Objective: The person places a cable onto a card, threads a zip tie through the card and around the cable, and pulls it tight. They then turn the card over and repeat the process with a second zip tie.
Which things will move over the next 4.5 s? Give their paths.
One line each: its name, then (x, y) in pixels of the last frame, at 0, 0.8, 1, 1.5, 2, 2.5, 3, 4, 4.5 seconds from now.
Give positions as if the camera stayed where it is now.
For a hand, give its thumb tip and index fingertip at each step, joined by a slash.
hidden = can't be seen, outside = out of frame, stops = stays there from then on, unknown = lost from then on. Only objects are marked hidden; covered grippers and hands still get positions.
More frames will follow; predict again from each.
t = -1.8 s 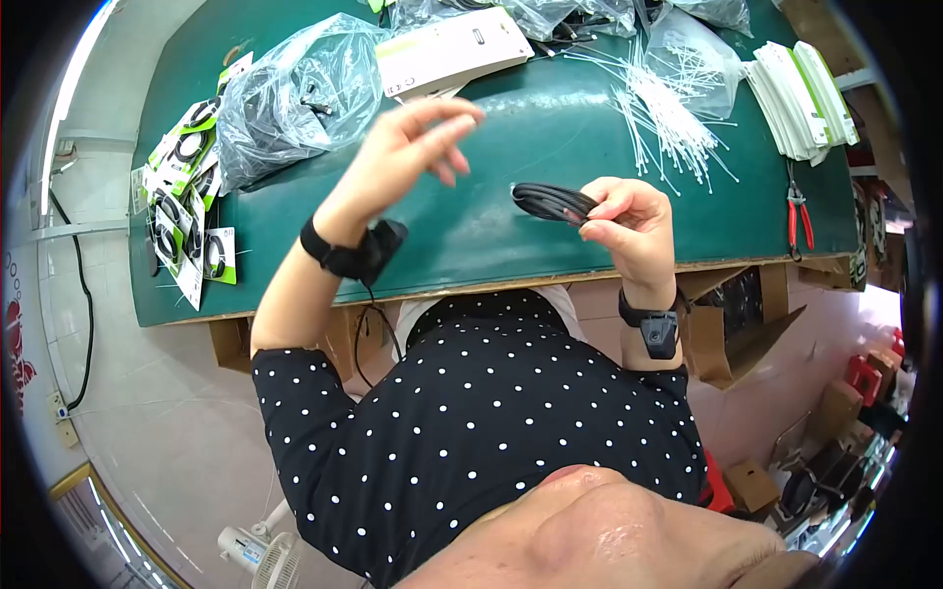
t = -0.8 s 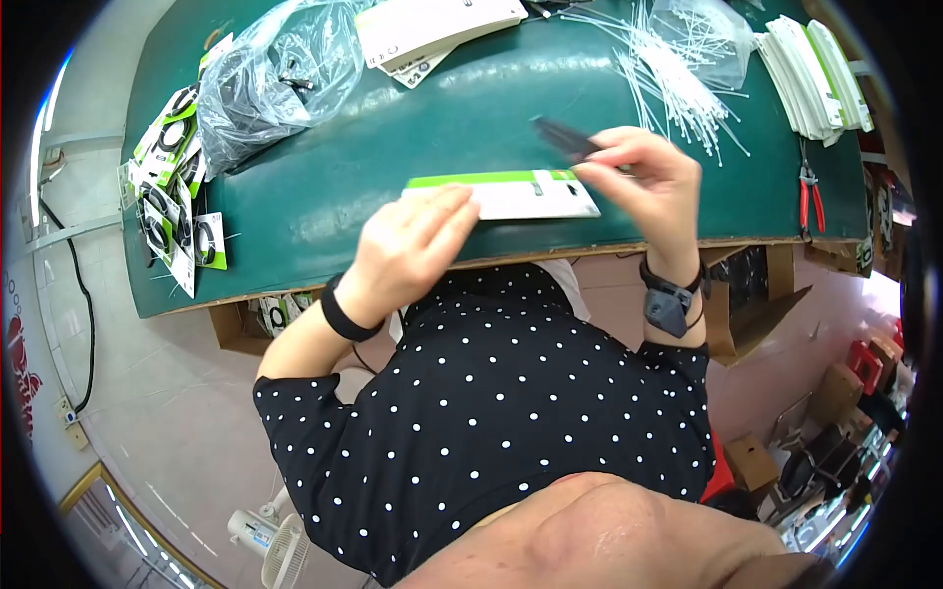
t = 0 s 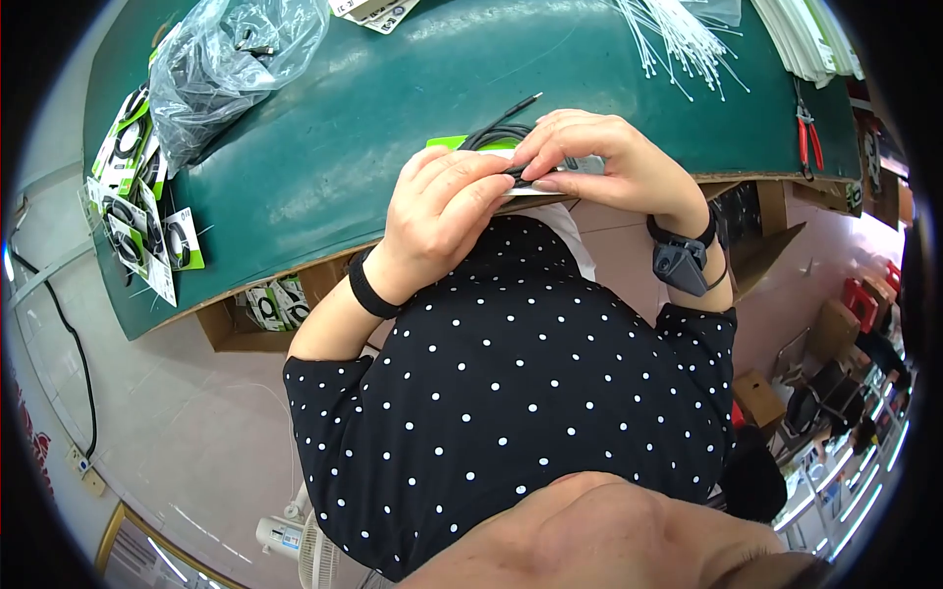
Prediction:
coiled black cable: (498, 150) (507, 155) (508, 155) (510, 158) (514, 162) (515, 161) (519, 148) (450, 79) (466, 72)
green and white packaging card: (508, 166) (520, 168) (522, 168) (536, 174) (545, 171) (544, 171) (559, 161) (500, 77) (503, 84)
white zip tie: hidden hidden hidden hidden hidden (655, 57) (673, 71) (507, 171) (507, 176)
left hand: (497, 194)/(502, 178) (497, 213)/(512, 191) (497, 215)/(513, 192) (498, 215)/(513, 195) (500, 219)/(511, 202) (499, 219)/(512, 202) (498, 189)/(510, 179) (437, 123)/(427, 100) (443, 125)/(434, 105)
right hand: (549, 189)/(541, 177) (551, 210)/(555, 192) (548, 213)/(554, 191) (567, 178)/(570, 159) (668, 47)/(673, 44) (667, 56)/(656, 43) (681, 59)/(671, 54) (497, 169)/(515, 172) (497, 175)/(516, 180)

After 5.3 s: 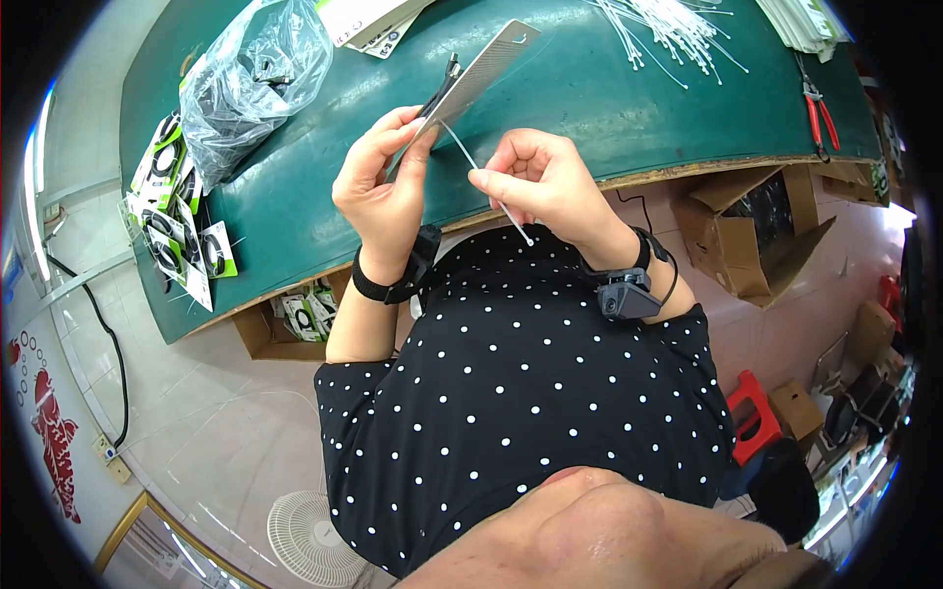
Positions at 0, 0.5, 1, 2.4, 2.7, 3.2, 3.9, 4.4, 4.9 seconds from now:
coiled black cable: (439, 91) (442, 94) (443, 93) (473, 125) hidden hidden hidden hidden hidden
green and white packaging card: (463, 91) (467, 94) (468, 94) (494, 125) (486, 205) (500, 257) (490, 267) stops
white zip tie: (486, 181) (491, 181) (490, 183) (479, 179) (465, 195) (478, 183) (476, 230) (483, 229) (478, 242)
left hand: (428, 138)/(415, 124) (430, 138)/(417, 125) (433, 140)/(420, 126) (446, 165)/(440, 146) (450, 193)/(450, 173) (480, 232)/(476, 223) (480, 237)/(477, 230) (484, 240)/(483, 231) (486, 253)/(479, 238)
right hand: (475, 179)/(493, 183) (480, 178)/(499, 185) (478, 178)/(498, 185) (486, 175)/(473, 155) (485, 194)/(467, 183) (491, 205)/(467, 187) (496, 228)/(480, 224) (509, 228)/(489, 224) (506, 240)/(482, 238)

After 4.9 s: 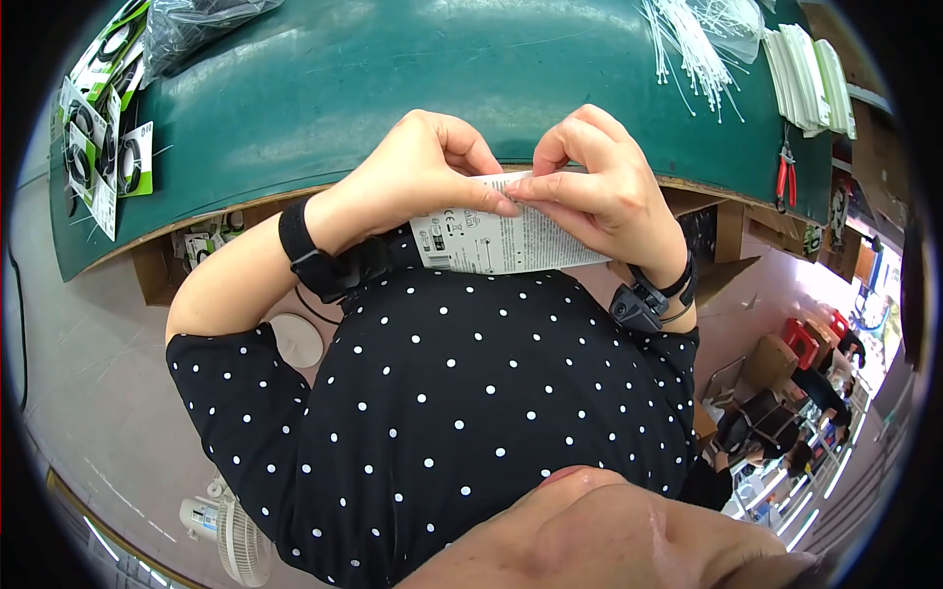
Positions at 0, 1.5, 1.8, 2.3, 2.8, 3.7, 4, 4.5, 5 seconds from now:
green and white packaging card: (505, 228) (504, 230) (503, 227) (504, 224) (510, 226) (523, 215) (523, 208) stops
white zip tie: (508, 191) hidden hidden hidden hidden (512, 159) (514, 187) (524, 197) hidden
left hand: (503, 206)/(493, 189) (519, 204)/(494, 196) (518, 206)/(497, 195) (505, 206)/(493, 192) (502, 218)/(493, 200) (474, 233)/(489, 221) (479, 216)/(494, 206) (484, 213)/(500, 204) (488, 211)/(498, 201)
right hand: (536, 197)/(522, 188) (540, 205)/(533, 193) (543, 206)/(539, 194) (543, 206)/(535, 191) (564, 211)/(562, 190) (516, 156)/(516, 161) (539, 167)/(539, 153) (555, 198)/(549, 175) unknown

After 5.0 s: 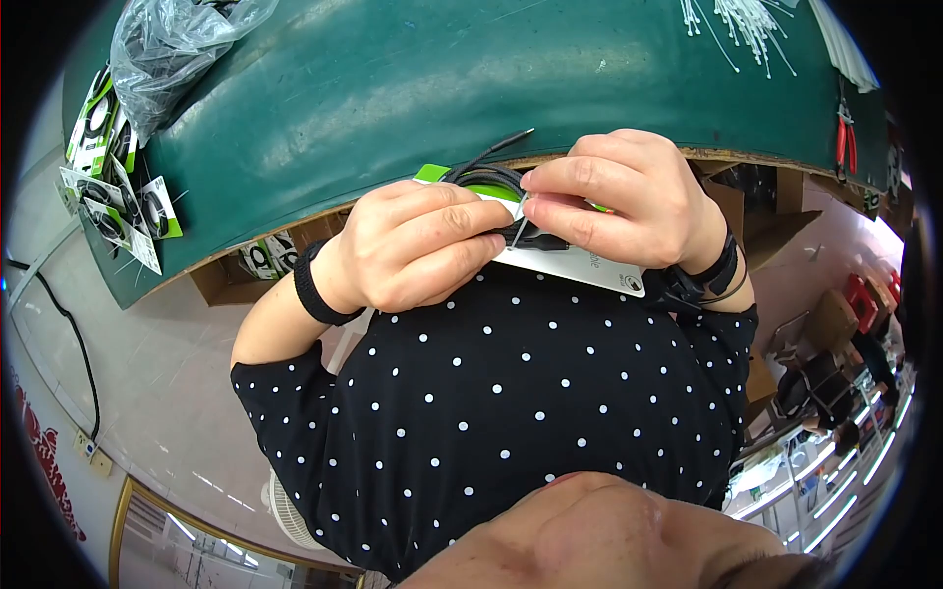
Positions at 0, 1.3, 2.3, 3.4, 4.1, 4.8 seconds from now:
coiled black cable: (491, 197) (495, 186) (436, 59) (392, 61) (445, 110) (472, 169)
green and white packaging card: (525, 233) (524, 236) (475, 59) (456, 52) (508, 117) (494, 182)
white zip tie: hidden (514, 229) (420, 63) (404, 95) (473, 133) (491, 212)
left hand: (481, 241)/(486, 235) (486, 228)/(493, 223) (407, 102)/(390, 105) (368, 112)/(345, 121) (438, 155)/(432, 158) (468, 229)/(471, 221)

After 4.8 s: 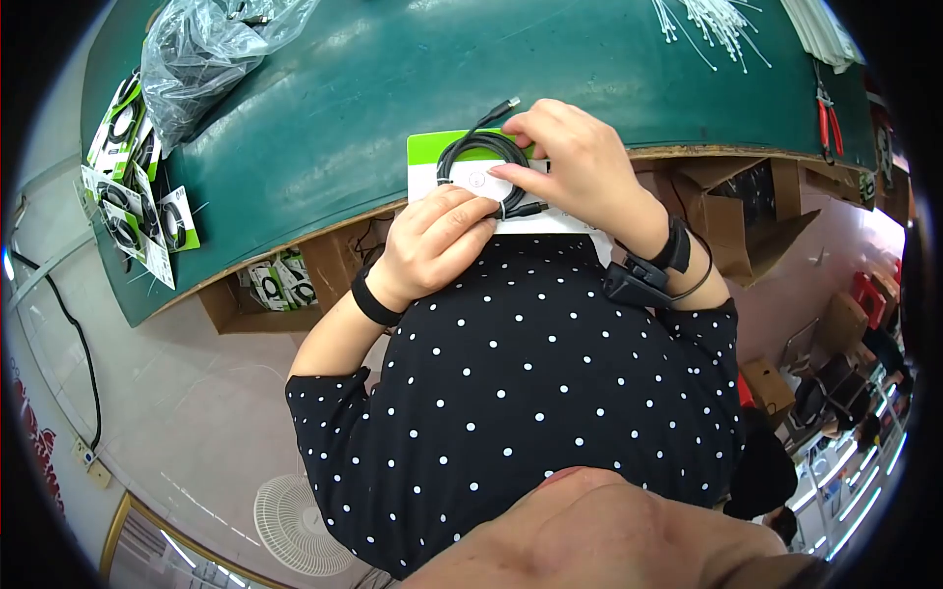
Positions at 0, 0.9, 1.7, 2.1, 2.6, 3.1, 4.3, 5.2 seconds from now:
coiled black cable: (483, 171) (493, 176) (491, 174) (493, 175) (494, 179) (498, 205) (490, 232) (498, 230)
green and white packaging card: (504, 183) (499, 179) (495, 175) (497, 176) (498, 178) (501, 204) (489, 225) (497, 224)
white zip tie: (502, 211) (507, 205) (504, 201) (503, 202) (503, 206) (520, 225) (518, 247) (517, 251)
left hand: (481, 229)/(485, 219) (469, 160)/(477, 143) (473, 147)/(473, 133) (476, 153)/(481, 135) (473, 158)/(477, 131) (475, 193)/(478, 150) (482, 212)/(479, 188) (490, 211)/(489, 191)
right hand: (515, 155)/(517, 135) (517, 152)/(521, 135) (503, 139)/(499, 123) (511, 144)/(511, 130) (510, 153)/(506, 134) (516, 179)/(510, 161) (510, 202)/(494, 191) (529, 198)/(517, 186)

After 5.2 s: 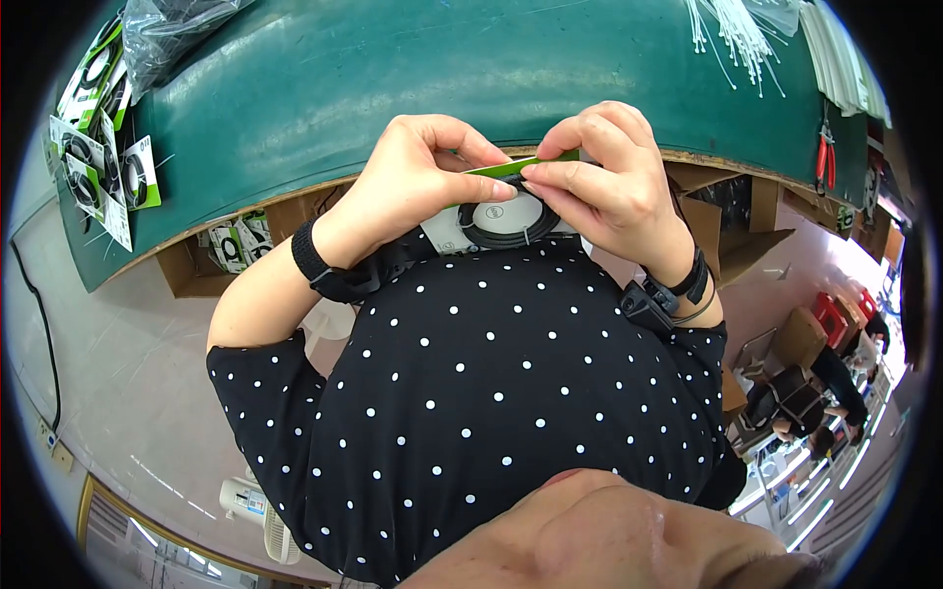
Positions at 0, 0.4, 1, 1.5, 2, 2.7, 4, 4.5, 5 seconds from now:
coiled black cable: (508, 212) (507, 177) (513, 124) (521, 143) (522, 174) (549, 199) (556, 216) hidden hidden
green and white packaging card: (508, 206) (520, 170) (522, 102) (532, 124) (549, 160) (568, 183) (575, 199) (566, 218) (530, 195)
white zip tie: (526, 237) (533, 209) (550, 152) (557, 173) (547, 196) (567, 218) (576, 150) (554, 137) (539, 82)
white zip tie: hidden hidden hidden hidden hidden (711, 21) (706, 12) (690, 20) (528, 163)
left hand: (501, 190)/(501, 168) (492, 158)/(487, 129) (483, 94)/(472, 71) (494, 115)/(489, 85) (493, 168)/(494, 132) (510, 199)/(516, 160) (497, 210)/(506, 183) (490, 235)/(495, 222) (481, 227)/(492, 234)
right hand: (546, 183)/(541, 169) (569, 142)/(574, 119) (545, 100)/(561, 85) (550, 102)/(559, 77) (697, 1)/outside (728, 10)/(720, 5) (709, 12)/(700, 6) (684, 17)/(683, 11) (572, 148)/(563, 130)

